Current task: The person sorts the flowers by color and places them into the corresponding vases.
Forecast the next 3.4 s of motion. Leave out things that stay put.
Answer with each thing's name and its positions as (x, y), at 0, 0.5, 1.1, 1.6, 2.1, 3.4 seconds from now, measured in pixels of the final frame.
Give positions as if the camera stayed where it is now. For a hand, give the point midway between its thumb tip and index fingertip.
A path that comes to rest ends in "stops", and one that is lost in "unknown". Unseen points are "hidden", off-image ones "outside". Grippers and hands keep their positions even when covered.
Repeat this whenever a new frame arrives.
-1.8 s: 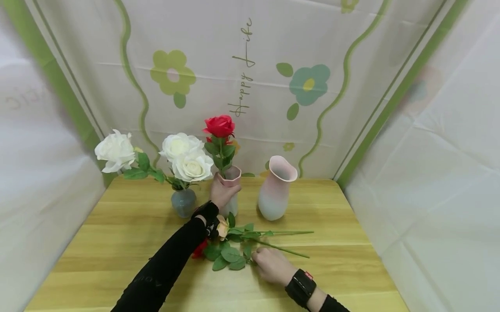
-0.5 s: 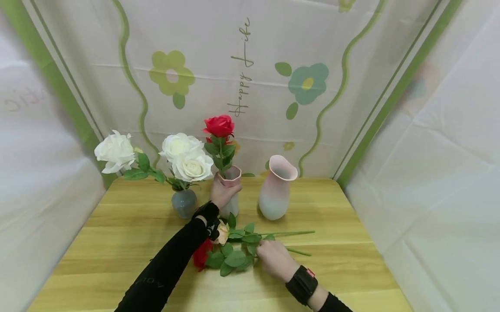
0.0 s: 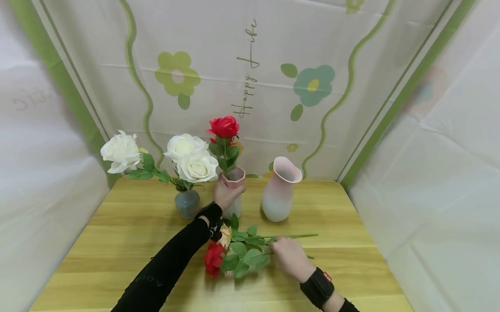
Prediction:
red rose: (246, 256) (255, 229) (267, 196) (275, 185) hidden (281, 153)
right hand: (278, 255) (280, 242) (265, 231) (263, 214) unknown

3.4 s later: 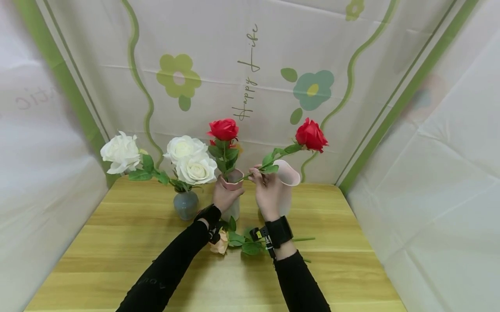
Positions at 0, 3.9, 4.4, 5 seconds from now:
red rose: (280, 156) (230, 178) stops
right hand: (254, 171) (260, 237) (264, 239) (266, 248)

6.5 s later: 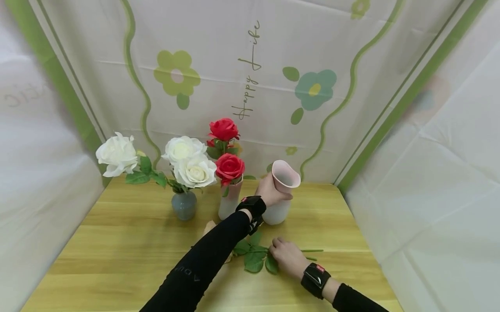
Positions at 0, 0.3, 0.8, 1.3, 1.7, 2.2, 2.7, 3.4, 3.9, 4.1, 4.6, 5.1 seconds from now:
peach rose: (257, 251) (261, 255) (268, 258) (277, 255) (283, 248) (301, 240) (360, 237) (337, 203) (306, 172) (301, 166) (287, 178) (293, 180)
right hand: (277, 254) (280, 254) (289, 250) (295, 241) (301, 232) (315, 222) (333, 203) (307, 192) (295, 186) (292, 184) (295, 188) (298, 197)

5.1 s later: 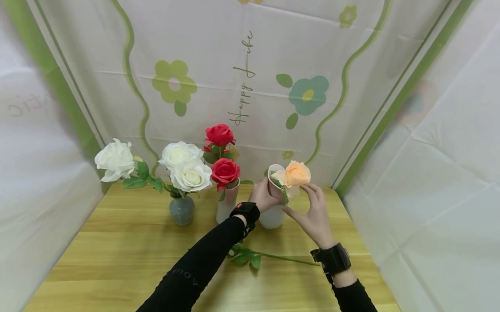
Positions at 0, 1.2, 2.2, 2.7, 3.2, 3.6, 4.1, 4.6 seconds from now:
peach rose: (256, 253) (256, 253) (270, 256) (276, 248) (295, 221) (319, 212) (355, 179) (375, 166)
right hand: (293, 199) (263, 257) (284, 254) (290, 242) (301, 230) (313, 222) (331, 196) (349, 173)

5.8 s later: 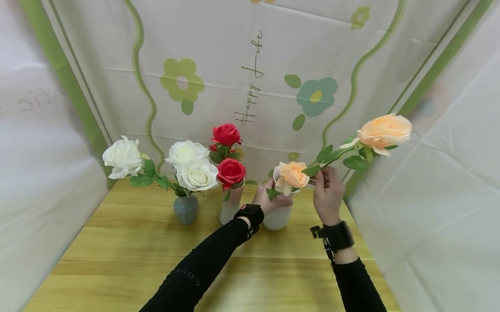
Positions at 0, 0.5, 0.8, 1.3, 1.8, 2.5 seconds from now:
peach rose: (334, 158) (323, 167) (321, 166) (311, 173) stops
left hand: (287, 191) (287, 191) (287, 192) (287, 190) (287, 190) (263, 220)
right hand: (319, 171) (305, 180) (302, 180) (301, 179) (304, 195) (305, 219)

